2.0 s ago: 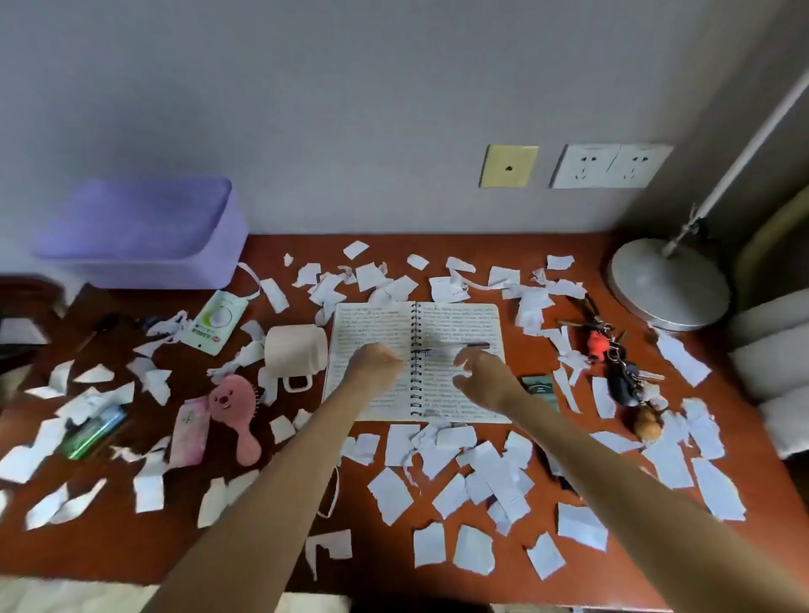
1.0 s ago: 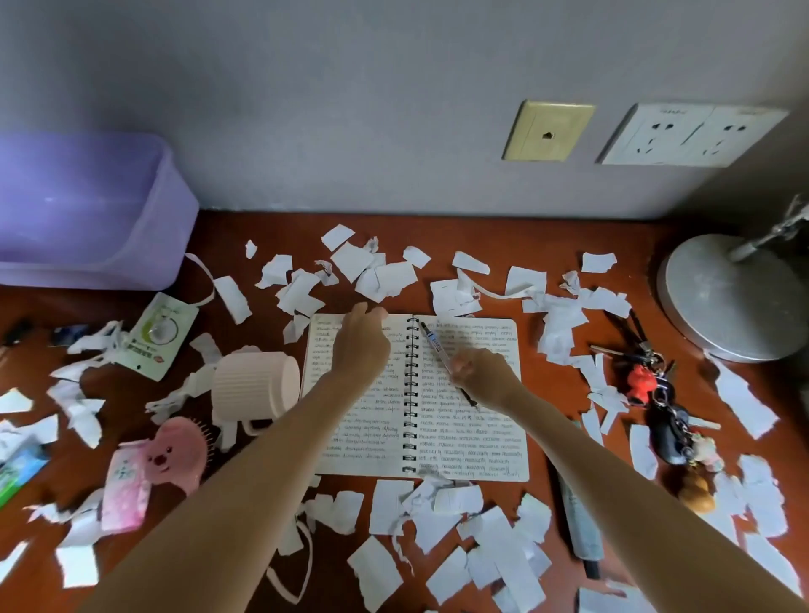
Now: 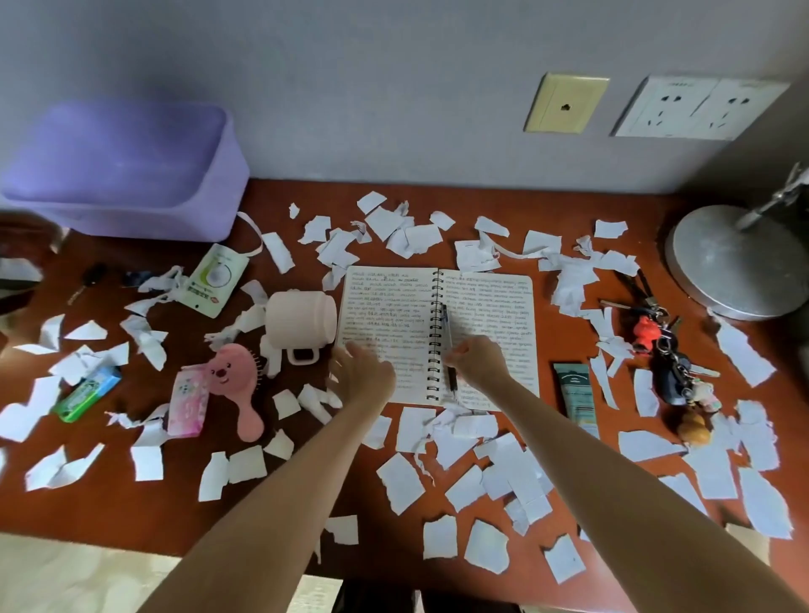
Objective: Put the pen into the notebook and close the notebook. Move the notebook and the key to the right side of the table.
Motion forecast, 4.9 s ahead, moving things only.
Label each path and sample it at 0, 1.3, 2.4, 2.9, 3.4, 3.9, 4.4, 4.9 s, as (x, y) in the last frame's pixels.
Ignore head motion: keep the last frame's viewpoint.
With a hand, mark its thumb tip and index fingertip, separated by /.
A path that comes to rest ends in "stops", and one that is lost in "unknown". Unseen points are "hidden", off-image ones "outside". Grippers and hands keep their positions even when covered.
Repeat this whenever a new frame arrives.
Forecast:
purple spiral notebook: (436, 336) (443, 321) (473, 331) (444, 327) (425, 331) (469, 326) (704, 416) outside
left hand: (379, 362)/(352, 342) (375, 295)/(381, 300) (471, 319)/(447, 310) (419, 331)/(400, 332) (402, 327)/(392, 326) (444, 334)/(438, 318) (630, 417)/(636, 401) (737, 454)/(738, 445)
right hand: (449, 357)/(457, 367) (450, 348)/(450, 351) (513, 322)/(492, 322) (485, 339)/(484, 328) (454, 336)/(474, 333) (504, 346)/(502, 334) (794, 457)/(792, 431) outside

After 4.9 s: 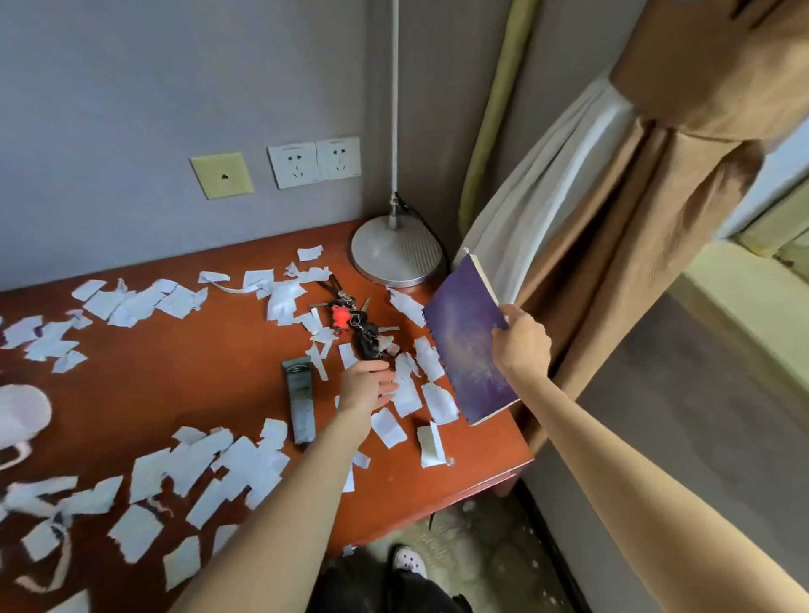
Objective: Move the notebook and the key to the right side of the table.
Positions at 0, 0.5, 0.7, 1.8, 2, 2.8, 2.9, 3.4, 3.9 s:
purple spiral notebook: (470, 339) (459, 343) (438, 348) (462, 336) (461, 334) (451, 327) (451, 328) (455, 329) (459, 337)
bunch of keys with red charm: (356, 326) (356, 326) (355, 329) (329, 334) stops
left hand: (374, 372)/(387, 367) (381, 366)/(388, 362) (367, 370)/(376, 362) (433, 396)/(418, 368) (419, 383)/(408, 377) (374, 346)/(368, 331) (387, 346)/(382, 323) (370, 346)/(368, 320) (424, 401)/(414, 382)
right hand: (507, 331)/(495, 311) (492, 330)/(489, 317) (475, 337)/(470, 326) (497, 322)/(491, 313) (496, 322)/(490, 313) (488, 312)/(481, 308) (486, 312)/(478, 309) (489, 312)/(482, 310) (495, 321)/(489, 312)

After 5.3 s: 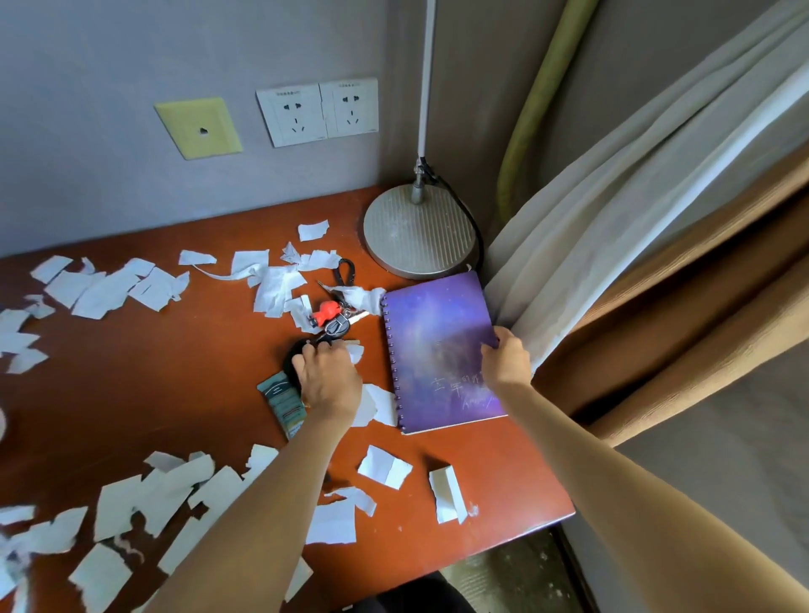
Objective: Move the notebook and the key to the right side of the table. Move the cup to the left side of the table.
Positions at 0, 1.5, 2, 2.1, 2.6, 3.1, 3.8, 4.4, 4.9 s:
purple spiral notebook: (442, 350) (461, 377) (465, 376) (465, 376) (465, 376) (465, 376) (465, 376) (465, 376) hidden
left hand: (341, 358)/(336, 345) (391, 337)/(384, 344) (378, 301)/(385, 285) (375, 302)/(386, 284) (356, 300)/(372, 289) (315, 338)/(313, 306) (172, 449)/(191, 432) outside outside
right hand: (490, 345)/(489, 329) (482, 343)/(486, 315) (483, 292)/(484, 290) (485, 291)/(488, 287) (460, 271)/(450, 266) (396, 336)/(379, 333) (275, 413)/(265, 403) outside outside

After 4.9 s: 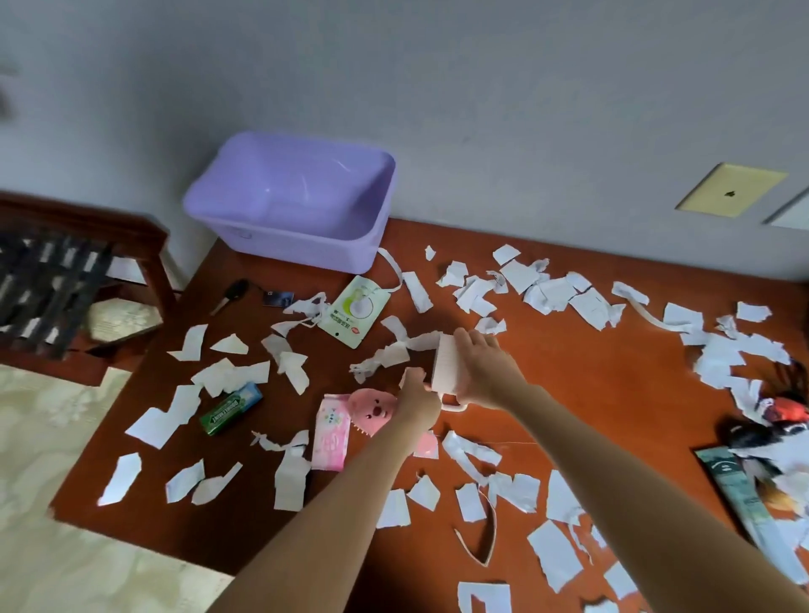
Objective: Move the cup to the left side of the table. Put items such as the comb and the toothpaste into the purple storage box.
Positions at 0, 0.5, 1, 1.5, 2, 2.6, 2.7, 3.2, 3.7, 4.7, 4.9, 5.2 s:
pale pink ribbed cup: (451, 367) (390, 322) (193, 319) (161, 326) (222, 318) (192, 313) (192, 313) (183, 320) stops
green and blue gum pack: (231, 408) (231, 408) (231, 408) (231, 408) (231, 408) (231, 408) (231, 408) (231, 408) (248, 390) (235, 252) (237, 198) (256, 204)
pink tissue pack: (331, 432) (331, 432) (331, 432) (331, 432) (331, 432) (331, 432) (331, 432) (331, 432) (327, 430) (293, 270) (285, 206) (289, 206)
left hand: (433, 395)/(427, 375) (356, 349)/(360, 336) (116, 310)/(138, 314) (105, 316)/(120, 317) (185, 310)/(193, 312) (162, 300)/(177, 299) (164, 302)/(178, 299) (147, 306)/(159, 286) (238, 388)/(240, 369) (236, 253)/(228, 257) (230, 187)/(230, 192) (248, 196)/(246, 189)
right hand: (447, 399)/(452, 330) (364, 375)/(394, 303) (129, 359)/(193, 297) (122, 353)/(164, 301) (192, 337)/(232, 292) (166, 334)/(210, 291) (170, 335)/(210, 292) (178, 341)/(211, 294) (320, 415)/(338, 382) (281, 262)/(302, 272) (275, 196)/(295, 212) (291, 200)/(311, 203)

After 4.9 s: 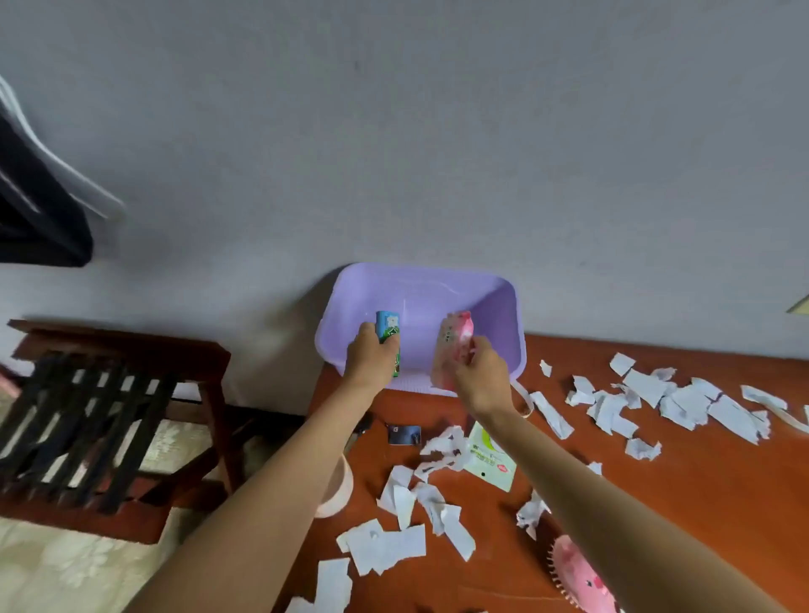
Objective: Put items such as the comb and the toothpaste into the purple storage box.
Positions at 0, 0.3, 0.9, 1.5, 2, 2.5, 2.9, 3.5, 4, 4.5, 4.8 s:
green and blue gum pack: (388, 339) (368, 329) (358, 367) (360, 361) (360, 354) (360, 346) stops
pink tissue pack: (453, 349) (414, 334) (389, 358) (381, 354) stops
green and white coconut sachet: (490, 456) (490, 456) (490, 456) (490, 456) (490, 456) (490, 456) (489, 435) (492, 437) (519, 391) (462, 318) (439, 347)
black car key with tag: (382, 430) (382, 430) (382, 430) (382, 430) (382, 430) (382, 430) (395, 430) (417, 412) (453, 361) (413, 306) (404, 305)
left hand: (390, 332)/(380, 332) (367, 324)/(357, 315) (355, 333)/(363, 333) (356, 336)/(362, 339) (383, 321)/(383, 329) (385, 420)/(392, 399) (398, 412)/(404, 397) (408, 398)/(414, 386) (431, 335)/(446, 321) (400, 285)/(416, 288) (397, 293)/(402, 295)
right hand: (447, 341)/(457, 351) (420, 329)/(432, 328) (393, 361)/(406, 340) (387, 361)/(390, 334) (435, 333)/(426, 321) (443, 451)/(436, 438) (495, 439)/(516, 428) (512, 445)/(516, 445) (563, 368)/(556, 360) (498, 304)/(487, 277) (441, 320)/(427, 313)

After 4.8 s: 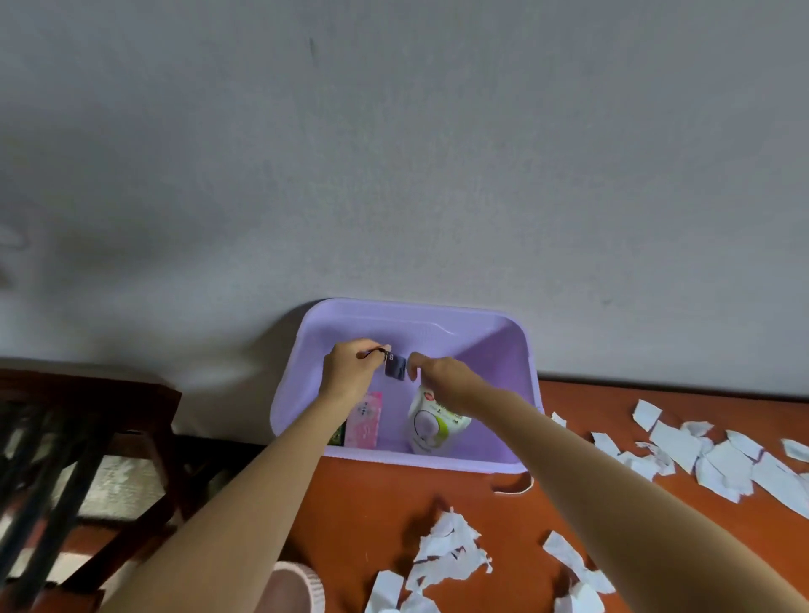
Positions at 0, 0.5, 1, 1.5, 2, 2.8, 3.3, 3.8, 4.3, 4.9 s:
pink cartoon hairbrush: outside outside outside outside outside outside outside outside outside (566, 538)
green and white coconut sachet: (436, 421) (417, 419) (399, 419) stops
black car key with tag: (389, 364) (361, 365) (362, 347) (359, 357) (370, 360) (373, 368) (367, 369) stops
left hand: (380, 348)/(386, 348) (349, 350)/(361, 352) (346, 342)/(355, 346) (356, 343)/(359, 332) (336, 340)/(346, 335) (345, 374)/(355, 377) (369, 342)/(375, 337) (567, 599)/(569, 612) outside (495, 477)/(507, 458)
right hand: (436, 379)/(417, 368) (420, 400)/(436, 364) (404, 410)/(406, 383) (357, 379)/(359, 337) (364, 359)/(361, 362) (391, 367)/(378, 367) (432, 366)/(418, 360) (638, 607)/(622, 593) outside (527, 514)/(550, 481)

